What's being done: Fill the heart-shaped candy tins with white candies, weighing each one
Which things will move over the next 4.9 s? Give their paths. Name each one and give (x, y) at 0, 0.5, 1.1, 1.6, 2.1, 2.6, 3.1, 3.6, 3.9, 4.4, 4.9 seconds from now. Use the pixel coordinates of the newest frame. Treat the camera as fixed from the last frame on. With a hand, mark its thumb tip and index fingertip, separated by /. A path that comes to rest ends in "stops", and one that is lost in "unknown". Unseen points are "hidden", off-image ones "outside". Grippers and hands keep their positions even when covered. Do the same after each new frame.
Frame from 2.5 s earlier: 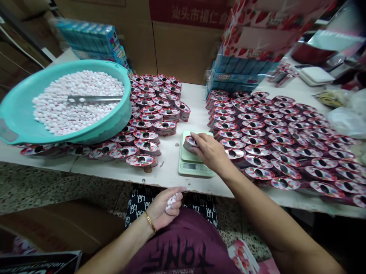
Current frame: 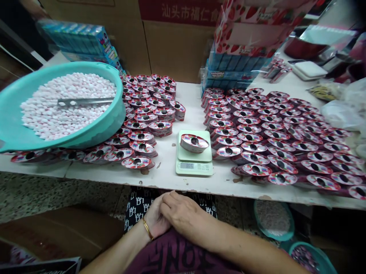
red oval candy tin: (194, 143) (194, 143) (194, 143) (193, 98) (185, 103) stops
red oval candy tin: (228, 153) (228, 153) (228, 153) (228, 153) (228, 153) (228, 160) (194, 160) (196, 155) stops
handful of white candies: hidden hidden (161, 206) (161, 207) (161, 209) (160, 210) (166, 213) (172, 219) (173, 215) (175, 212) (175, 210)
left hand: (173, 194)/(177, 197) (174, 194)/(176, 199) (164, 186)/(167, 193) outside/(21, 125) outside (165, 194)/(164, 203) (167, 198)/(172, 198) (177, 202)/(183, 200) (177, 199)/(181, 200) (176, 198)/(184, 198) (176, 197)/(184, 196)

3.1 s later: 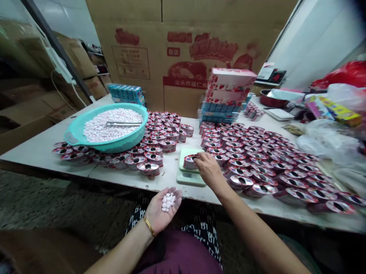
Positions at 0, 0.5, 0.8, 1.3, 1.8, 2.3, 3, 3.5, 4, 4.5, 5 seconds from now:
red oval candy tin: (192, 161) (193, 161) (193, 161) (193, 161) (193, 161) (193, 161) (193, 161) (192, 151) (179, 140) stops
red oval candy tin: (220, 159) (220, 159) (220, 159) (220, 159) hidden hidden hidden hidden hidden (205, 158) (195, 159)
handful of white candies: (168, 202) (172, 210) (174, 208) (175, 204) (175, 203) (174, 202) (174, 201) (170, 201) (166, 200) (172, 199) (168, 205)
left hand: (170, 191)/(174, 190) (177, 197)/(183, 195) (178, 196)/(181, 197) (177, 193)/(183, 193) (177, 193)/(183, 192) (175, 191)/(181, 191) (176, 193)/(183, 190) (173, 192)/(179, 189) (169, 191)/(174, 188) (172, 188)/(180, 184) (172, 192)/(176, 192)
right hand: (196, 165)/(192, 162) (176, 213)/(174, 211) (179, 208)/(176, 207) (196, 157)/(192, 157) (202, 154)/(197, 153) (197, 155)/(191, 153) (211, 159)/(207, 154) (197, 153)/(194, 144) (199, 146)/(198, 143) (210, 159)/(211, 160) (176, 204)/(169, 198)

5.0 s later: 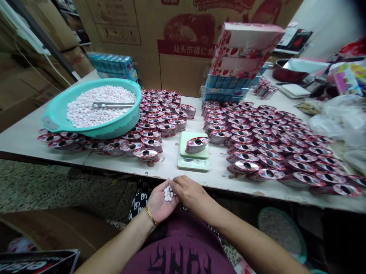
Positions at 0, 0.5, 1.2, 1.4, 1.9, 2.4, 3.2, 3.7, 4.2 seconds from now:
red oval candy tin: (197, 145) (197, 145) (197, 145) (197, 145) (197, 145) (197, 145) (170, 135) (163, 138) (163, 138)
handful of white candies: (169, 193) (174, 194) (173, 185) (172, 186) (173, 187) (176, 193) (162, 183) (158, 182) hidden
left hand: (172, 180)/(176, 180) (179, 182)/(183, 183) (176, 174)/(185, 175) (175, 174)/(184, 174) (176, 177)/(183, 176) (182, 181)/(183, 187) (165, 172)/(167, 175) (165, 172)/(168, 170) (182, 146)/(187, 144)
right hand: (177, 193)/(169, 187) (182, 194)/(179, 194) (194, 157)/(189, 155) (199, 138)/(195, 137) (204, 148)/(196, 143) (186, 181)/(178, 175) (173, 136)/(171, 128) (204, 152)/(201, 146) (245, 169)/(246, 168)

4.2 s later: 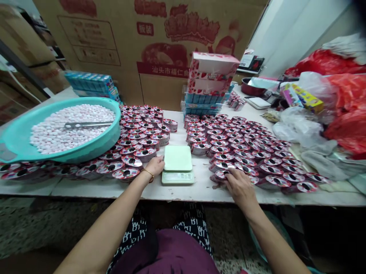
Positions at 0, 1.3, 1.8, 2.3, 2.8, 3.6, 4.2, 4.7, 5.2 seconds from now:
red oval candy tin: (221, 176) (185, 159) (185, 159) (185, 159) (185, 159) (182, 160) (175, 175) (168, 168) (149, 162)
handful of white candies: hidden (168, 219) (172, 209) (170, 209) (171, 217) (157, 214) hidden hidden hidden
left hand: (165, 162)/(170, 160) (173, 202)/(178, 203) (175, 198)/(183, 200) (172, 197)/(181, 199) (177, 203)/(181, 211) (164, 199)/(169, 199) (173, 179)/(172, 186) (165, 176)/(167, 183) (150, 181)/(153, 180)
right hand: (225, 179)/(225, 178) (174, 218)/(173, 217) (191, 185)/(186, 183) (191, 157)/(185, 153) (193, 200)/(186, 191) (185, 163)/(181, 153) (184, 168)/(179, 165) (166, 171)/(166, 170) (149, 166)/(150, 164)

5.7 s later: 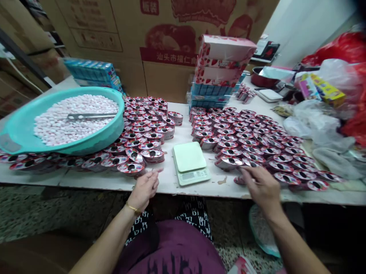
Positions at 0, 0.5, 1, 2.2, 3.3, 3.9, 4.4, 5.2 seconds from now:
red oval candy tin: (243, 180) (252, 179) (209, 160) (192, 153) (187, 155) (187, 176) (187, 172) (181, 156)
handful of white candies: hidden hidden (167, 196) (174, 206) (173, 211) hidden hidden hidden
left hand: (157, 173)/(161, 168) (155, 161)/(155, 152) (168, 184)/(172, 184) (178, 194)/(183, 195) (178, 196)/(182, 195) (185, 179)/(186, 184) (184, 172)/(182, 177) (173, 164)/(173, 165)
right hand: (244, 174)/(240, 170) (263, 184)/(263, 178) (216, 164)/(219, 168) (180, 209)/(179, 206) (188, 162)/(184, 148) (198, 167)/(191, 164) (201, 163)/(196, 163) (188, 160)/(191, 165)

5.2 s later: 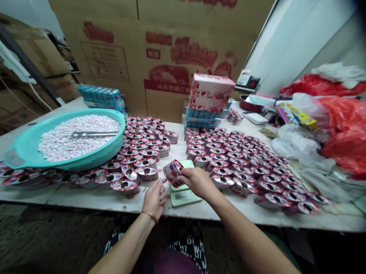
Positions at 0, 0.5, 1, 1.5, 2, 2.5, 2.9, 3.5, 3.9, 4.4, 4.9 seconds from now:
red oval candy tin: (174, 173) (184, 171) (184, 171) (184, 171) (184, 171) (184, 171) (184, 171) (182, 172) (146, 181) (149, 182) (149, 182)
red oval candy tin: (222, 182) (222, 182) (222, 182) (222, 182) (222, 182) (222, 182) (222, 182) (222, 182) (222, 182) (219, 180) (181, 174)
handful of white candies: hidden hidden hidden (168, 231) (168, 225) (168, 228) (170, 229) (164, 224) (127, 210) (147, 215) (161, 212)
right hand: (179, 178)/(183, 182) (153, 208)/(158, 212) (157, 238)/(156, 240) (175, 219)/(170, 222) (187, 169)/(183, 168) (173, 234)/(169, 231) (190, 205)/(183, 200) (183, 183)/(181, 170) (151, 187)/(146, 175) (224, 185)/(224, 184) (183, 180)/(181, 176)

